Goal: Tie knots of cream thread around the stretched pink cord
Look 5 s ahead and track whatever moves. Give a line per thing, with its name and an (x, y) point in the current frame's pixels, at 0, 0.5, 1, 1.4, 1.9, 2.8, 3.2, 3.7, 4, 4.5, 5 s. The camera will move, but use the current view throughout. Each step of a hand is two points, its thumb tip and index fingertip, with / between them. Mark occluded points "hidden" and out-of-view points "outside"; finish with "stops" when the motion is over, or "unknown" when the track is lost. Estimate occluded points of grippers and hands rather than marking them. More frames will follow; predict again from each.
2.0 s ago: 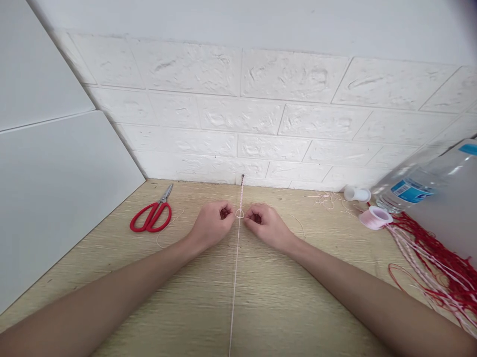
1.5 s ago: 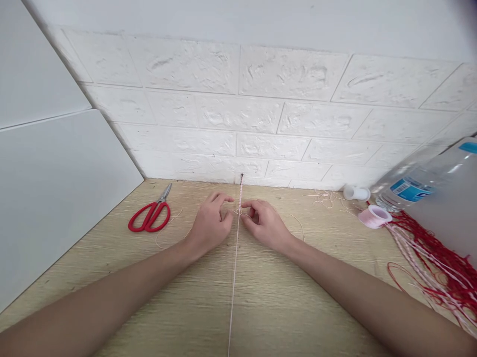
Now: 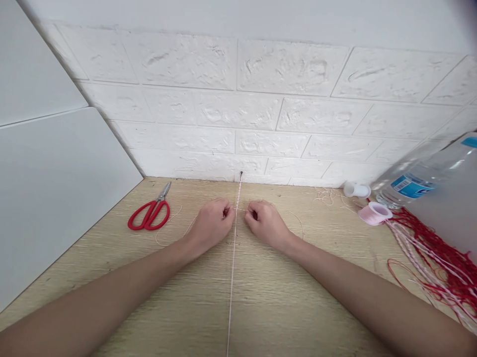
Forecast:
cream thread: (238, 209) (239, 210) (240, 217) (239, 220) (241, 221) (252, 239) (252, 242) (251, 241) (251, 241) (243, 231) (237, 231)
left hand: (232, 209)/(226, 218) (235, 212)/(224, 223) (241, 236)/(235, 242) (235, 225)/(242, 216) (234, 222)/(242, 213) (234, 219)/(218, 230) (236, 220)/(220, 230) (237, 220)/(222, 231) (237, 220)/(222, 232) (232, 209)/(219, 224) (233, 210)/(223, 224)
right hand: (250, 214)/(255, 222) (248, 213)/(250, 216) (243, 216)/(255, 233) (243, 229)/(244, 229) (252, 233)/(250, 234) (307, 264)/(318, 268) (302, 218)/(307, 220) (296, 218)/(300, 222) (296, 184)/(298, 187) (259, 218)/(264, 211) (252, 258)/(246, 245)

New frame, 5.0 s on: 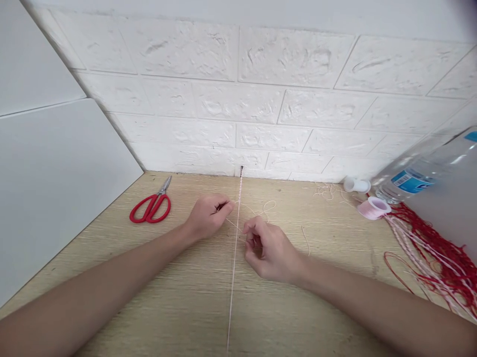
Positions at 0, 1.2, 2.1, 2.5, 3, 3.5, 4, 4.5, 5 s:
cream thread: (237, 224) (234, 224) (235, 220) (235, 220) (235, 222) (234, 222) (235, 223) (236, 218) (238, 213)
left hand: (233, 204)/(223, 218) (234, 217)/(230, 217) (213, 186)/(211, 179) (223, 224)/(217, 226) (221, 230)/(218, 228) (212, 234)/(210, 234) (219, 235)/(215, 233) (207, 222)/(203, 218) (209, 214)/(205, 212)
right hand: (252, 251)/(245, 237) (247, 237)/(248, 242) (250, 236)/(247, 240) (249, 235)/(245, 238) (246, 232)/(248, 228) (246, 234)/(251, 234) (247, 233)/(252, 236) (259, 235)/(254, 236) (265, 225)/(265, 226)

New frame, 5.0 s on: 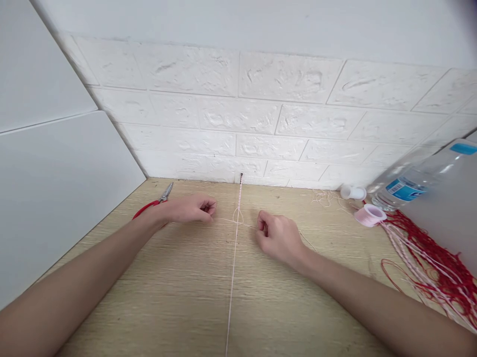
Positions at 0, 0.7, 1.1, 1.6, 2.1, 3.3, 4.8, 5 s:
cream thread: (238, 219) (237, 218) (238, 213) stops
left hand: (210, 220)/(205, 218) (229, 222)/(218, 229) (220, 211)/(208, 218) (223, 199)/(223, 196) (237, 208)/(234, 217) (235, 209)/(228, 218) (235, 212)/(220, 223) (235, 212)/(220, 223)
right hand: (264, 231)/(264, 232) (250, 232)/(242, 234) (259, 218)/(259, 229) (256, 218)/(256, 217) (243, 218)/(241, 211) (247, 213)/(253, 220) (249, 213)/(249, 215) (248, 211)/(248, 215)

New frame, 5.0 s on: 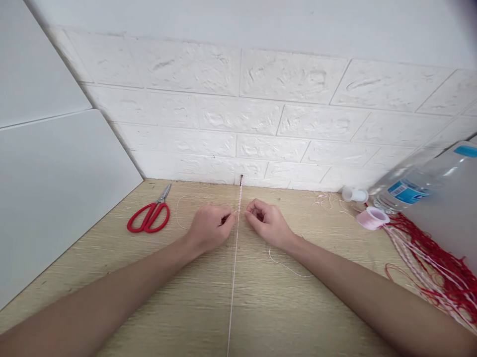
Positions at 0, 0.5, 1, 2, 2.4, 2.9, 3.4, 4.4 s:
cream thread: (239, 212) (240, 211) (240, 210) (237, 213) (238, 220) (239, 220) (242, 221) (253, 220)
left hand: (235, 215)/(220, 226) (236, 216)/(220, 227) (235, 215)/(221, 229) (242, 236)/(233, 243) (234, 219)/(239, 217) (234, 221)/(247, 210) (232, 220)/(237, 223) (233, 222)/(234, 225)
right hand: (248, 214)/(249, 219) (250, 212)/(244, 209) (251, 206)/(252, 204) (236, 219)/(244, 233) (240, 228)/(241, 226) (246, 231)/(243, 231) (257, 231)/(246, 235) (289, 216)/(287, 218)

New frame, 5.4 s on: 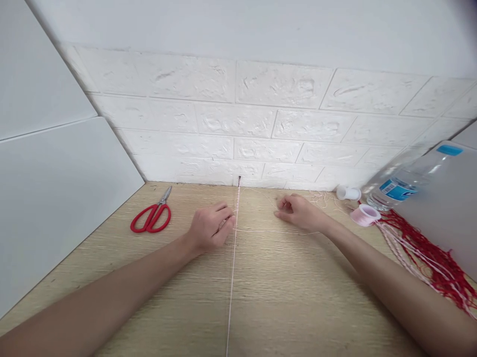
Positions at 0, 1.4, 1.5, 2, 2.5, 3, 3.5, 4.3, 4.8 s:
cream thread: (250, 226) (238, 232) (235, 241) (234, 237) (235, 236) (234, 236) (229, 221) (229, 231) (231, 232)
left hand: (232, 218)/(230, 226) (230, 213)/(230, 224) (230, 213)/(230, 225) (234, 221)/(235, 224) (236, 229)/(235, 231) (232, 236)/(228, 239) (221, 187)/(220, 193) (225, 210)/(222, 211) (216, 235)/(216, 231)
right hand: (279, 213)/(282, 212) (245, 252)/(246, 254) (246, 247)/(245, 249) (246, 239)/(243, 235) (245, 239)/(236, 234) (243, 239)/(235, 233) (244, 239)/(234, 230) (251, 234)/(242, 225) (251, 235)/(250, 231)

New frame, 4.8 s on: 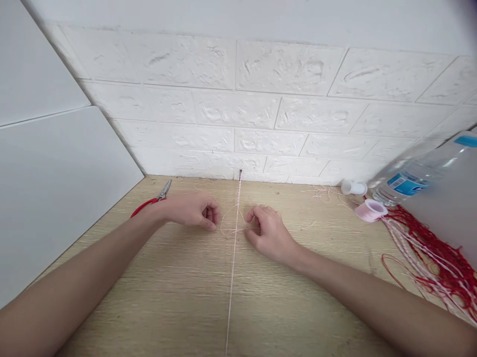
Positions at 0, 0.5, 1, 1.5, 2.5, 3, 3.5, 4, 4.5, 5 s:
cream thread: (231, 226) (234, 224) (236, 221) (236, 218) (238, 209) stops
left hand: (216, 229)/(216, 226) (217, 231)/(214, 231) (202, 233)/(198, 231) (227, 224)/(219, 227) (235, 210)/(241, 202) (232, 211)/(235, 210) (234, 210)/(232, 215) (233, 209)/(227, 217) (233, 210)/(228, 218) (233, 208)/(224, 216)
right hand: (252, 229)/(251, 225) (253, 223)/(258, 226) (252, 222)/(253, 217) (249, 226)/(252, 231) (249, 220)/(247, 193) (243, 213)/(239, 205) (244, 211)/(248, 216) (245, 209)/(252, 217) stops

